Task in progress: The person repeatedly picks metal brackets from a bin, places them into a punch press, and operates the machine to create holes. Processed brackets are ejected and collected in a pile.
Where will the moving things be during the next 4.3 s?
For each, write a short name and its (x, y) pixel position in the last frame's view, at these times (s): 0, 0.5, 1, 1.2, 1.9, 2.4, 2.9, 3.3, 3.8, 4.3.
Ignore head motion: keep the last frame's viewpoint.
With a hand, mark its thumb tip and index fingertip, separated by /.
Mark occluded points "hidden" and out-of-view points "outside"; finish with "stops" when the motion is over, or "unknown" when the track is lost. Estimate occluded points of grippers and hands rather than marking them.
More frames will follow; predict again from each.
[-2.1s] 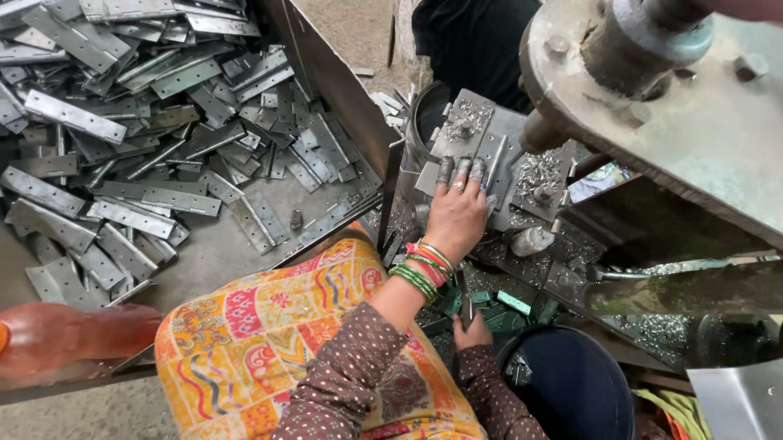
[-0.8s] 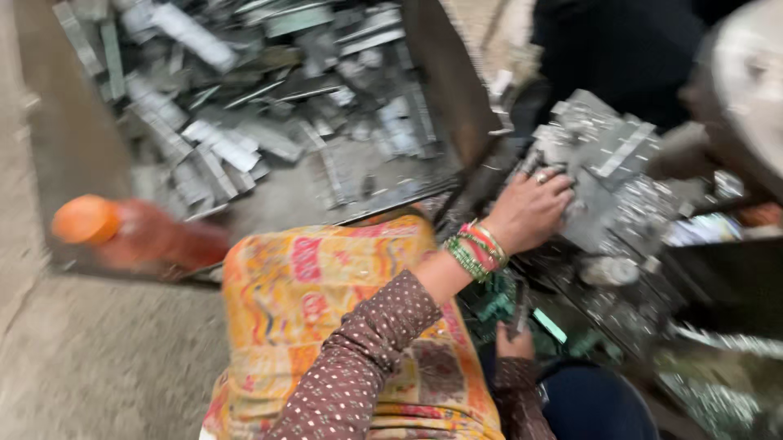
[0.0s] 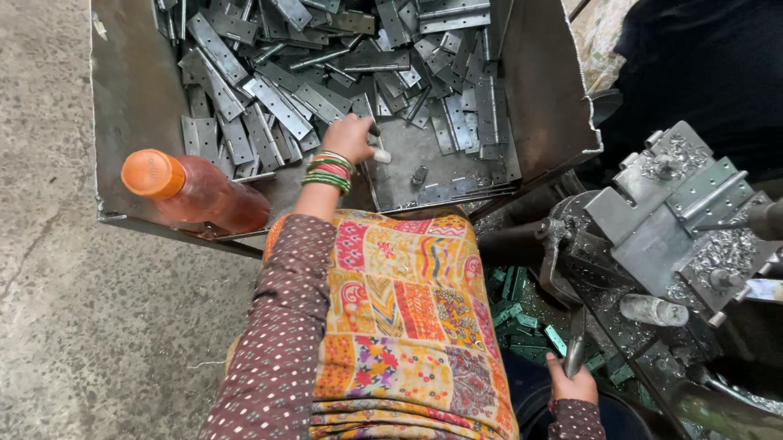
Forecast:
steel hinge bracket: (365, 122) (468, 158) (721, 280) (716, 289) (727, 268) (728, 260) (720, 262) (728, 258) (725, 270) (735, 248)
metal press lever handle: (575, 346) (568, 345) (566, 345) (571, 352) (560, 341) (550, 341) (552, 346) (570, 340) (540, 343) (548, 339)
left hand: (380, 157)/(372, 135) (465, 163)/(451, 153) (641, 296)/(632, 255) (637, 309)/(639, 281) (639, 274)/(641, 260) (644, 275)/(645, 258) (646, 276)/(644, 260) (646, 277)/(643, 261) (645, 279)/(641, 260) (652, 265)/(651, 254)
right hand: (550, 355)/(556, 371) (544, 356)/(551, 370) (543, 358)/(556, 372) (547, 358)/(561, 368) (539, 349)/(552, 361) (531, 345)/(542, 353) (533, 350)/(546, 363) (545, 350)/(561, 360) (527, 347)/(541, 358) (529, 346)/(539, 354)

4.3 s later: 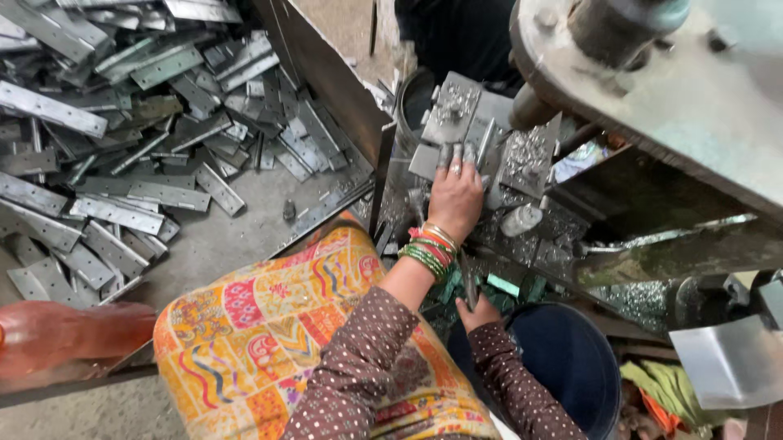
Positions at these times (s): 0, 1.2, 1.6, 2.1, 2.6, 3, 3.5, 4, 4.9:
steel hinge bracket: (485, 147) (490, 132) (495, 114) (485, 178) (475, 172) (482, 177) (490, 156) (484, 143) (493, 130)
metal press lever handle: (469, 285) (464, 283) (458, 283) (482, 281) (485, 279) (484, 287) (467, 281) (459, 283) (477, 289)
left hand: (475, 186)/(472, 178) (477, 180)/(474, 172) (479, 154)/(477, 151) (475, 223)/(472, 205) (513, 202)/(505, 194) (486, 199)/(469, 178) (479, 188)/(477, 176) (476, 179)/(474, 170) (475, 179)/(474, 172)
right hand: (456, 299)/(469, 301) (454, 295)/(467, 294) (453, 295)/(467, 292) (468, 295)/(486, 298) (470, 297)/(487, 300) (469, 298)/(486, 301) (453, 294)/(468, 288) (453, 295)/(467, 294) (464, 307)/(482, 307)

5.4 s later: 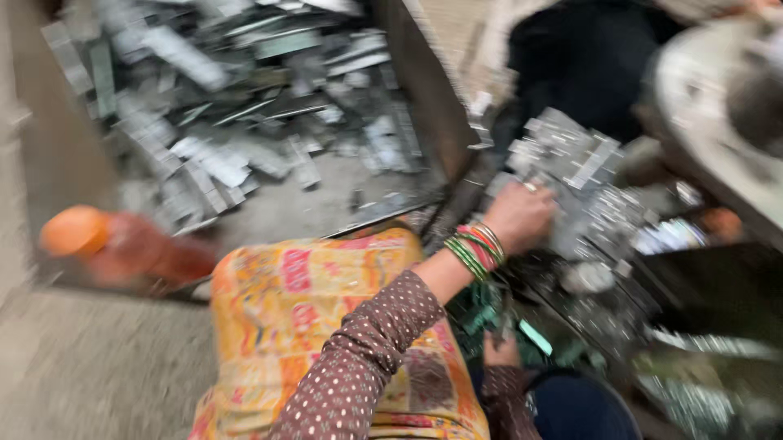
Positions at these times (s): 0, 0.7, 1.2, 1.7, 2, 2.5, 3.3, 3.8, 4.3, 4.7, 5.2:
steel hinge bracket: (283, 146) (277, 159) (296, 142) (559, 194) (592, 229) (598, 206) (589, 201) (603, 188) (620, 166) (571, 235) (556, 210)
metal press lever handle: (499, 320) (551, 326) (532, 323) (525, 325) (531, 327) (507, 324) (513, 335) (504, 329) (508, 324) (524, 328) (525, 325)
left hand: (543, 221)/(544, 214) (278, 152)/(285, 148) (314, 165)/(321, 159) (541, 222)/(544, 197) (561, 257)/(549, 233) (562, 238)/(561, 226) (560, 229)/(558, 221) (566, 227)/(564, 221) (577, 202)/(574, 201) (543, 269)/(549, 252) (608, 245)/(599, 240)
right hand: (488, 329)/(504, 329) (518, 315)/(525, 332) (511, 332)/(523, 347) (508, 337)/(524, 345) (510, 338)/(528, 343) (489, 328)/(505, 329) (497, 340)/(511, 351) (491, 338)/(503, 343) (491, 334)/(504, 335) (504, 337)/(520, 347) (506, 336)/(517, 348)

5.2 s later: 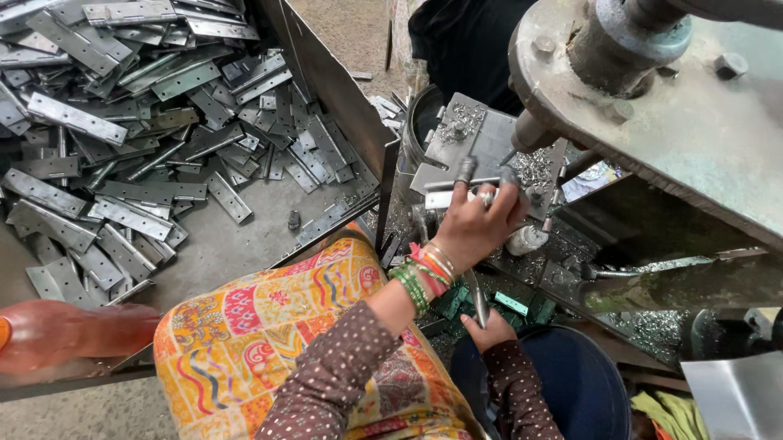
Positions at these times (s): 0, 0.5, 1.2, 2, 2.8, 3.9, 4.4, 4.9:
steel hinge bracket: (459, 189) (489, 185) (481, 177) (484, 167) (488, 154) (494, 129) stops
steel hinge bracket: (229, 197) (229, 197) (229, 197) (229, 197) (229, 197) (204, 193) (220, 216) (420, 171)
metal press lever handle: (478, 302) (480, 305) (473, 305) (455, 307) (460, 311) (494, 306) (482, 295) (478, 297)
left hand: (509, 210)/(499, 207) (481, 218)/(470, 206) (467, 214)/(464, 202) (470, 203)/(467, 194) (471, 207)/(470, 199) (229, 207)/(219, 203) (229, 225)/(221, 225) (427, 211)/(428, 194)
right hand: (463, 318)/(478, 325) (464, 322)/(479, 328) (458, 320)/(474, 322) (449, 319)/(463, 318) (451, 323)/(466, 323) (476, 321)/(489, 328) (467, 313)/(480, 324) (463, 315)/(483, 319)

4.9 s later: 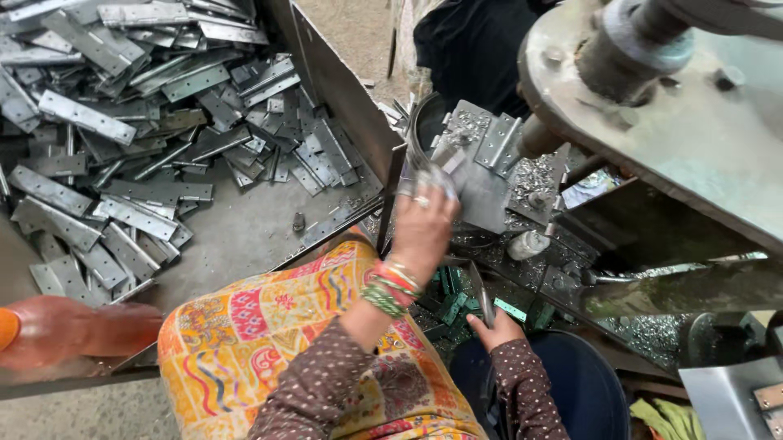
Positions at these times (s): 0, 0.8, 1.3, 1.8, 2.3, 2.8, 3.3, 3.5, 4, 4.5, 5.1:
steel hinge bracket: (440, 171) (507, 176) (498, 182) (492, 179) (498, 184) (497, 167) (499, 171) (500, 166) (511, 149) (511, 136) (505, 223)
metal press lever handle: (483, 301) (472, 302) (468, 307) (473, 302) (474, 313) (467, 306) (462, 308) (465, 307) (466, 301) (457, 303) (487, 300)
left hand: (440, 213)/(441, 195) (482, 214)/(481, 206) (480, 214)/(477, 204) (474, 216)/(471, 206) (473, 219)/(470, 207) (482, 198)/(479, 191) (480, 202)/(479, 192) (478, 204)/(478, 192) (484, 196)/(484, 189) (486, 177)/(485, 174) (478, 255)/(480, 241)
right hand: (468, 318)/(488, 322) (459, 320)/(473, 322) (461, 319)/(473, 321) (457, 320)/(470, 323) (460, 324)/(475, 329) (457, 315)/(470, 314) (451, 313)/(465, 313) (457, 318)/(471, 317) (452, 313)/(463, 313) (448, 310)/(463, 313) (470, 316)/(485, 320)

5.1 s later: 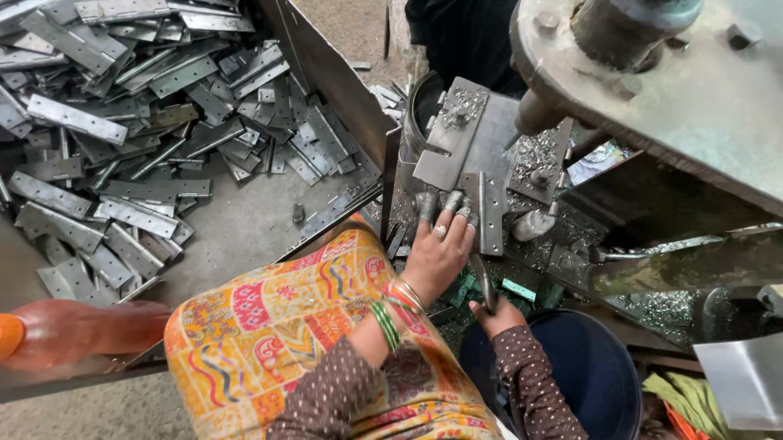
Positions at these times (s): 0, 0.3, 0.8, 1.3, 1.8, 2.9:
steel hinge bracket: (482, 211) (496, 192) (481, 186) (483, 172) (487, 175) (489, 138)
metal press lever handle: (486, 288) (486, 294) (483, 297) (471, 298) stops
left hand: (466, 245)/(467, 230) (509, 221)/(505, 215) (477, 208)/(461, 191) (472, 199)/(470, 187) (471, 197)/(469, 185) (476, 179)/(474, 173)
right hand: (469, 306)/(485, 309) (470, 307)/(485, 312) (468, 311)/(483, 316) (460, 308)/(475, 309) (454, 303)/(467, 303) (459, 307)/(474, 307)

